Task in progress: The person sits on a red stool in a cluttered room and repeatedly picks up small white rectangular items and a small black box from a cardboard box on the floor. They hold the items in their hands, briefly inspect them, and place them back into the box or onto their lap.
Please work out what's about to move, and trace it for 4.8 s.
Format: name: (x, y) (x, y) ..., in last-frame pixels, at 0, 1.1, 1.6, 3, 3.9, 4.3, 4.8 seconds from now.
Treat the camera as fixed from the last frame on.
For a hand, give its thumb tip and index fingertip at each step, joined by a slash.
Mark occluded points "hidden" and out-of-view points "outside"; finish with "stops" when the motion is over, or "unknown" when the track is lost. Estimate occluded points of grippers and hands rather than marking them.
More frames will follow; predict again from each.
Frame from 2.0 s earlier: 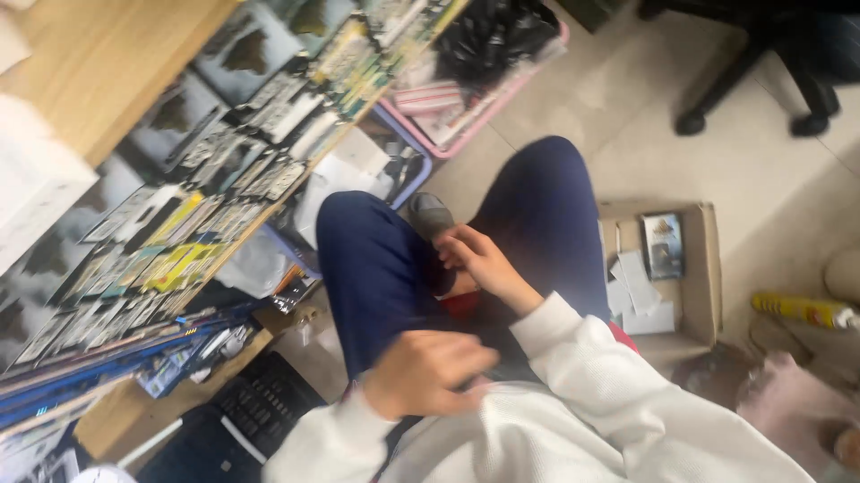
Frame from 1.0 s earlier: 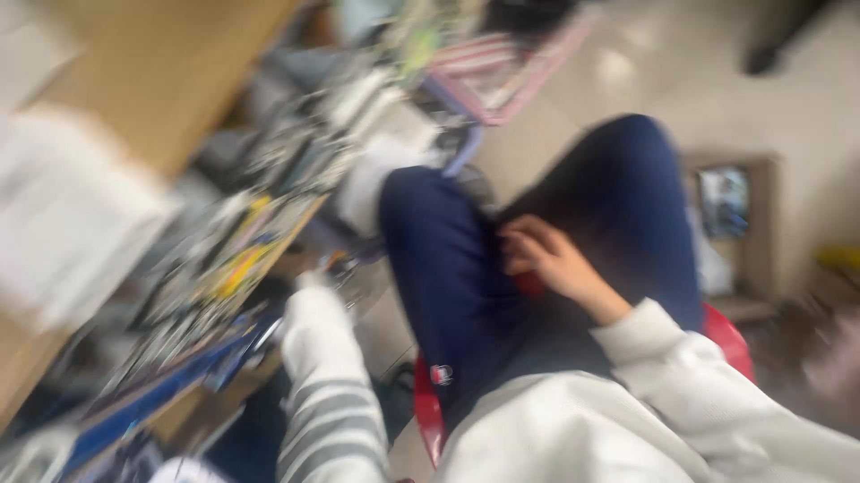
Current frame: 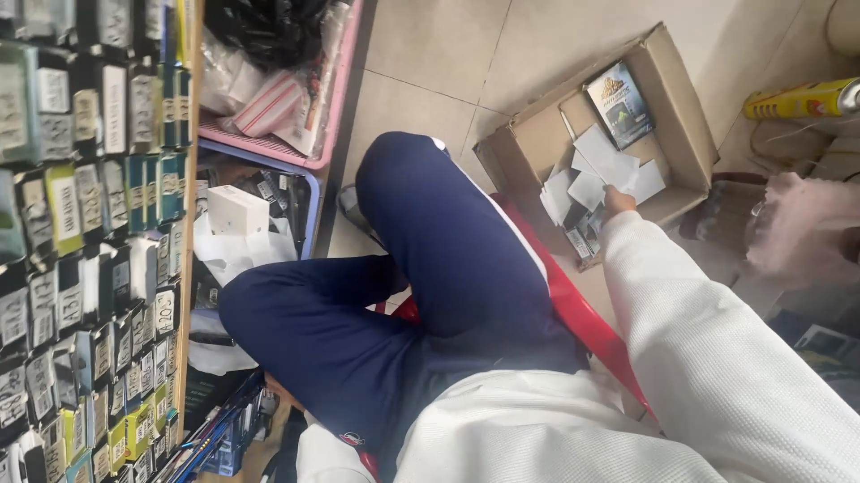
stack of white paper sleeves: (595, 168) (634, 109) (440, 260) (458, 273) (462, 283) (462, 280) (470, 278)
small black and green box: (586, 235) (586, 235) hidden hidden (581, 215) (539, 151) (541, 140)
left hand: (268, 384)/(243, 386) (244, 325)/(234, 314) (442, 254)/(453, 231) (422, 264)/(463, 250) (463, 277)/(506, 257) (467, 274)/(507, 263) (463, 268)/(516, 265)
right hand: (604, 185)/(614, 195) (643, 127)/(641, 111) (524, 194)/(505, 175) (526, 240)/(518, 228) (567, 186)/(589, 197) (534, 144)/(557, 152) (602, 188)/(624, 199)

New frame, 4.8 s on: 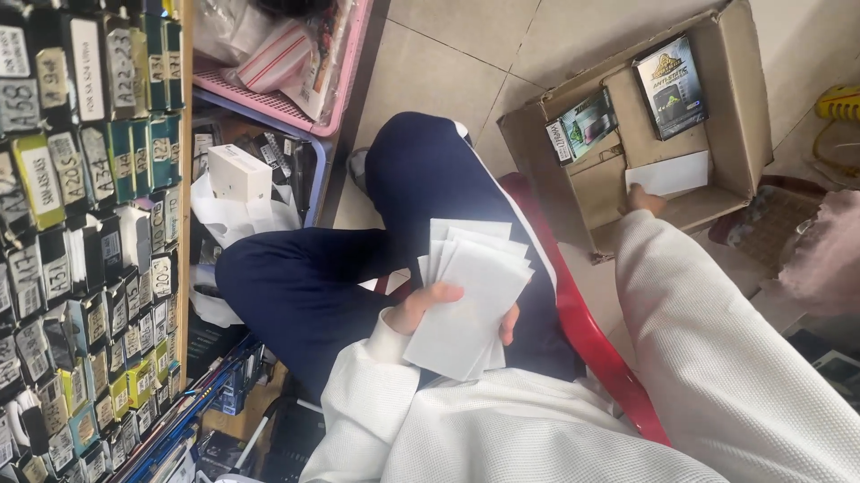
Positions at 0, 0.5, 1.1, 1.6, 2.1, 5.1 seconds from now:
stack of white paper sleeves: (469, 298) (473, 287) (478, 291) (449, 319) (356, 409) (340, 379)
single white paper sleeve: (668, 174) (678, 163) (679, 162) (692, 138) outside (324, 477)
left hand: (461, 295)/(520, 295) (457, 285)/(525, 281) (458, 285)/(531, 283) (432, 311)/(496, 306) (292, 412)/(356, 363) (322, 392)/(330, 342)
right hand: (633, 183)/(655, 197) (647, 176)/(658, 204) (652, 179)/(654, 195) (661, 146)/(675, 140) (356, 412)/(348, 407) outside

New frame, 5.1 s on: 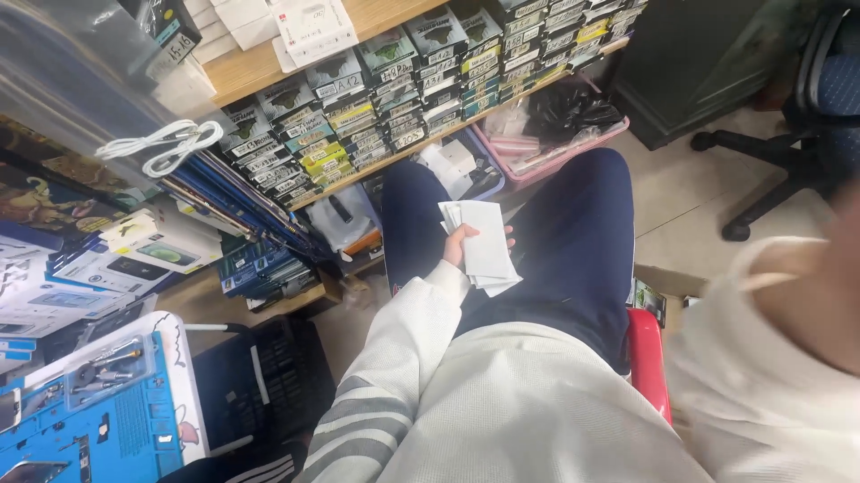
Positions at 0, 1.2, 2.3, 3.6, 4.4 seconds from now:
stack of white paper sleeves: (480, 247) (484, 253) (503, 273) stops
single white paper sleeve: (485, 237) (512, 214) (516, 232) (525, 233) (514, 238)
left hand: (478, 233)/(499, 221) (483, 213)/(458, 215) (518, 241)/(514, 238) (522, 239)/(519, 236) (516, 236)/(511, 239)
right hand: (799, 184)/(851, 143) (534, 201)/(547, 189) (542, 195)/(535, 195) (558, 196)/(549, 200) (545, 194)/(538, 198)

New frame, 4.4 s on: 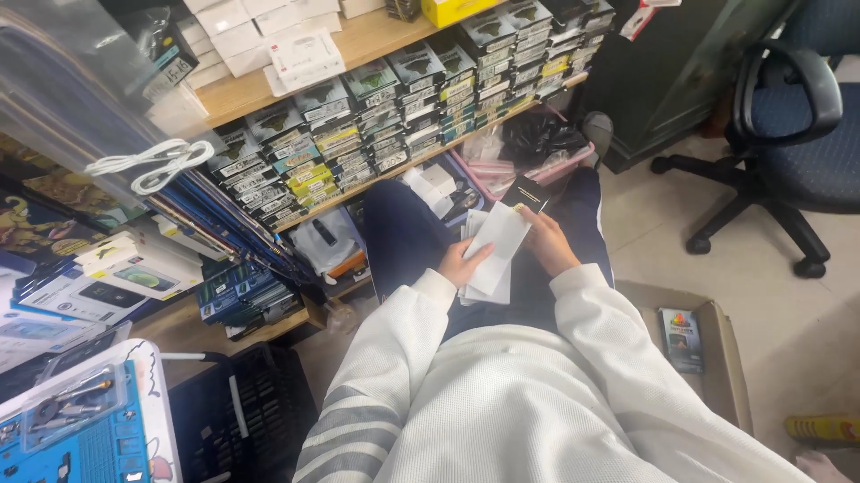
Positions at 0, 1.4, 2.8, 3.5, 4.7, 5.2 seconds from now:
single white paper sleeve: (496, 246) (473, 228) (470, 220) stops
black screen protector with gold logo: (525, 200) (508, 216) (503, 212) (508, 219) (505, 216) (505, 213)
left hand: (498, 244)/(493, 248) (482, 235)/(480, 248) stops
right hand: (522, 202)/(516, 207) (514, 207)/(540, 172) (499, 218)/(500, 191) (515, 204)/(521, 177) (492, 229)/(490, 202) (495, 224)/(489, 205)

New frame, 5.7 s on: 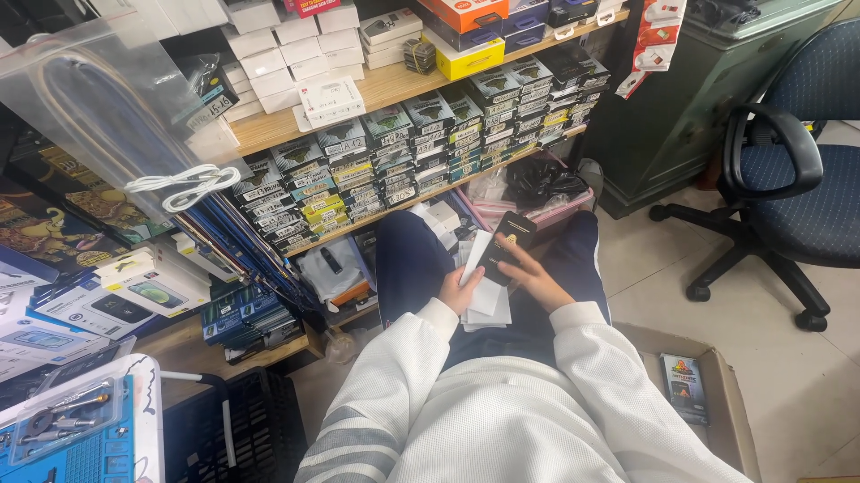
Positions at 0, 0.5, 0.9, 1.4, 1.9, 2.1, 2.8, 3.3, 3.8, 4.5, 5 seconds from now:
right hand: (494, 261)/(495, 232) (506, 252)/(500, 236) (509, 250)/(519, 219) (491, 271)/(478, 257) (520, 244)/(532, 217) (496, 261)/(497, 230) (515, 243)/(524, 215) (487, 274)/(476, 260) (512, 247)/(511, 225) (492, 276)/(479, 270) (510, 253)/(505, 237)

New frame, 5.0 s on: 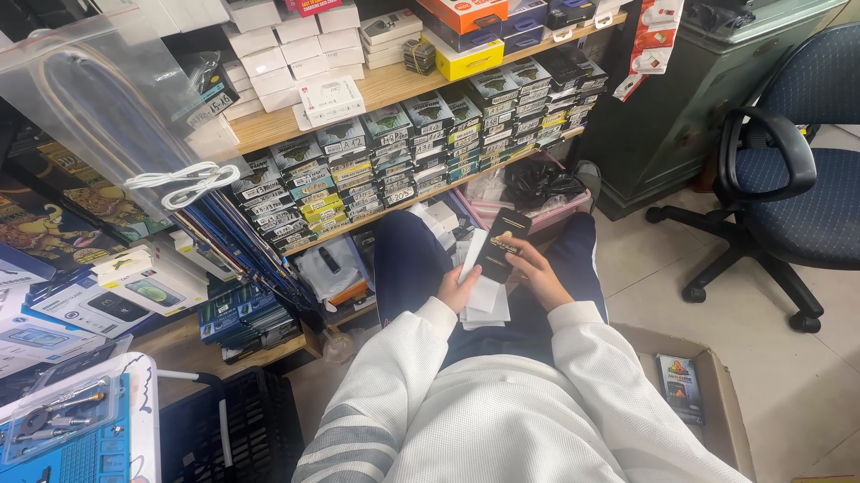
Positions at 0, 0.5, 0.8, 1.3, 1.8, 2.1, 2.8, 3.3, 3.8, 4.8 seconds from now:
right hand: (509, 253)/(503, 238) (506, 249)/(519, 217) (485, 274)/(477, 254) (505, 247)/(509, 222) (492, 264)/(492, 236) (484, 278)/(475, 262) (503, 250)/(511, 219) (495, 265)/(481, 264) (521, 246)/(535, 219) (506, 243)/(515, 239)

